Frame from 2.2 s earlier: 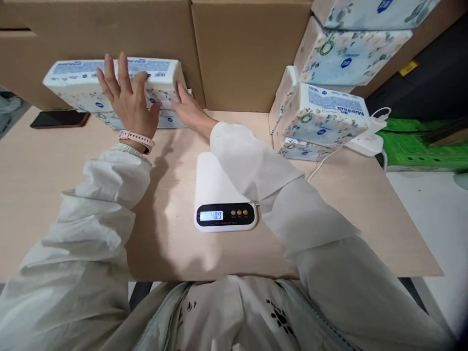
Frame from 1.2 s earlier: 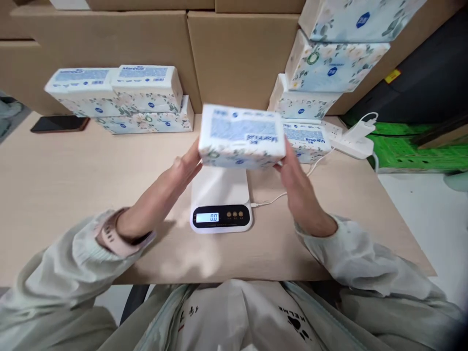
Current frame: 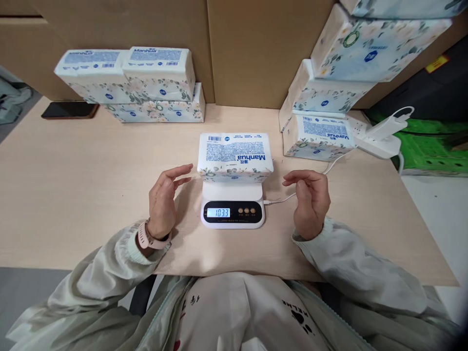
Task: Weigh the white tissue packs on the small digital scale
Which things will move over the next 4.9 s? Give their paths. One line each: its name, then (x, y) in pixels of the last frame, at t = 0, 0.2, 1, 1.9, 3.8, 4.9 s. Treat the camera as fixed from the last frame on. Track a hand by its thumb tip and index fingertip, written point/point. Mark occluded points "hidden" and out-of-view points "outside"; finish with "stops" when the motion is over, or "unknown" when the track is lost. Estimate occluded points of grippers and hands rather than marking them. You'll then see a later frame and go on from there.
white floral tissue pack: (317, 137) (317, 137) (317, 137) (317, 137) (324, 126) (233, 162)
left hand: (170, 176)/(186, 170) (169, 176)/(186, 170) (169, 177)/(188, 174) (170, 177)/(189, 171) (291, 98)/(317, 134) (167, 154)/(192, 148)
right hand: (299, 182)/(292, 176) (298, 181)/(291, 176) (295, 183)/(286, 177) (286, 184)/(280, 172) unknown

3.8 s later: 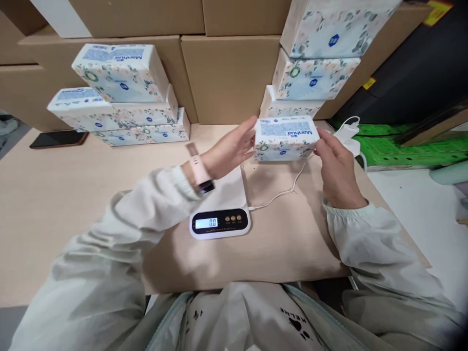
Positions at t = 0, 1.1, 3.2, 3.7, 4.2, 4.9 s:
white floral tissue pack: (286, 138) (215, 174) hidden (48, 75) stops
white floral tissue pack: (336, 27) (336, 27) (336, 27) (336, 27) (269, 63) (216, 176)
left hand: (255, 119)/(281, 145) (153, 173)/(176, 166) unknown

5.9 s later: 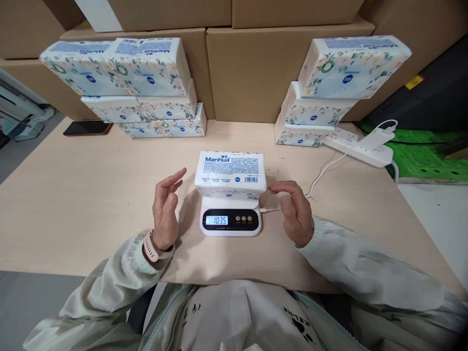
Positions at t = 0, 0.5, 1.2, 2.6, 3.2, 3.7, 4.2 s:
white floral tissue pack: (230, 174) (230, 175) (192, 153) (122, 143) stops
white floral tissue pack: (352, 67) (352, 67) (352, 67) (293, 96) (232, 170) stops
left hand: (174, 192)/(180, 175) (183, 192)/(186, 173) (153, 154)/(167, 146) (252, 91)/(291, 98) (178, 195)/(187, 167) (181, 197)/(194, 170) (184, 197)/(199, 169)
right hand: (280, 199)/(271, 190) (272, 200)/(268, 180) (220, 200)/(226, 142) (331, 131)/(333, 84) (274, 198)/(280, 165) (271, 198)/(271, 165) (271, 198)/(271, 167)

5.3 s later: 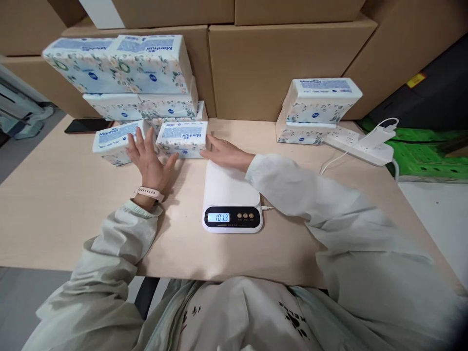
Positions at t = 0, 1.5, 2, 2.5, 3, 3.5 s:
white floral tissue pack: (321, 100) (321, 88) (228, 171) (235, 173) stops
left hand: (182, 152)/(151, 129) (280, 77)/(309, 87) (170, 206)/(194, 171) (172, 196)/(185, 164) (172, 196)/(189, 166) (172, 196)/(190, 167)

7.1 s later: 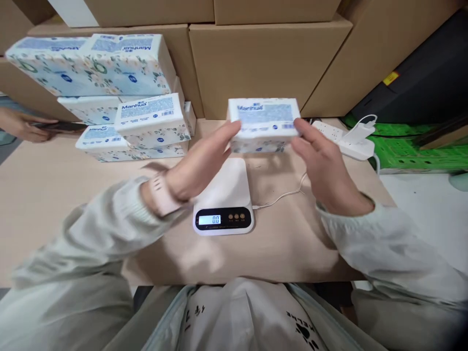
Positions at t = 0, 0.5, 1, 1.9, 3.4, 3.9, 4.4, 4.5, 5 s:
white floral tissue pack: (152, 119) (152, 119) (152, 119) (152, 119) (152, 119) (152, 119) (179, 135) (206, 153) (220, 172)
white floral tissue pack: (263, 124) (216, 172) (229, 174) (223, 177) (60, 126) (86, 123) stops
left hand: (243, 120)/(270, 114) (182, 178)/(197, 147) (191, 169)/(198, 156) (149, 172)/(168, 156) outside/(37, 141) (52, 128)/(47, 121) (137, 161)/(162, 148) (159, 186)/(183, 162) (159, 197)/(166, 172)

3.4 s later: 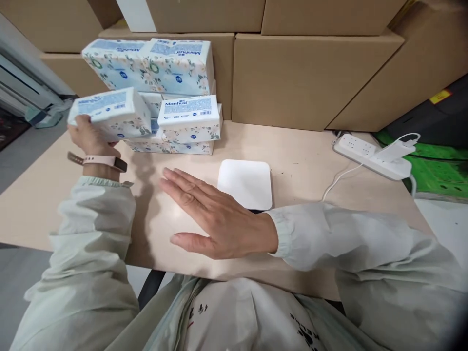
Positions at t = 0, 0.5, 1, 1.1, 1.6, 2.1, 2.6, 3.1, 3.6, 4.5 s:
white floral tissue pack: (189, 118) (189, 118) (219, 133) (242, 152) (246, 173) stops
white floral tissue pack: (112, 114) (133, 113) stops
left hand: (70, 95)/(92, 125) (108, 115)/(104, 109) (183, 152)/(201, 142) (199, 177)/(218, 158) (191, 188)/(197, 166) (175, 183)/(187, 166) (175, 183)/(189, 168) stops
right hand: (161, 250)/(149, 188) (217, 145)/(215, 121) (267, 158)/(251, 138) (285, 177)/(264, 154) (306, 199)/(294, 176) (326, 193)/(306, 182) (328, 195)/(304, 183) (328, 197)/(301, 184) (328, 197)/(300, 185) (325, 199)/(296, 186)

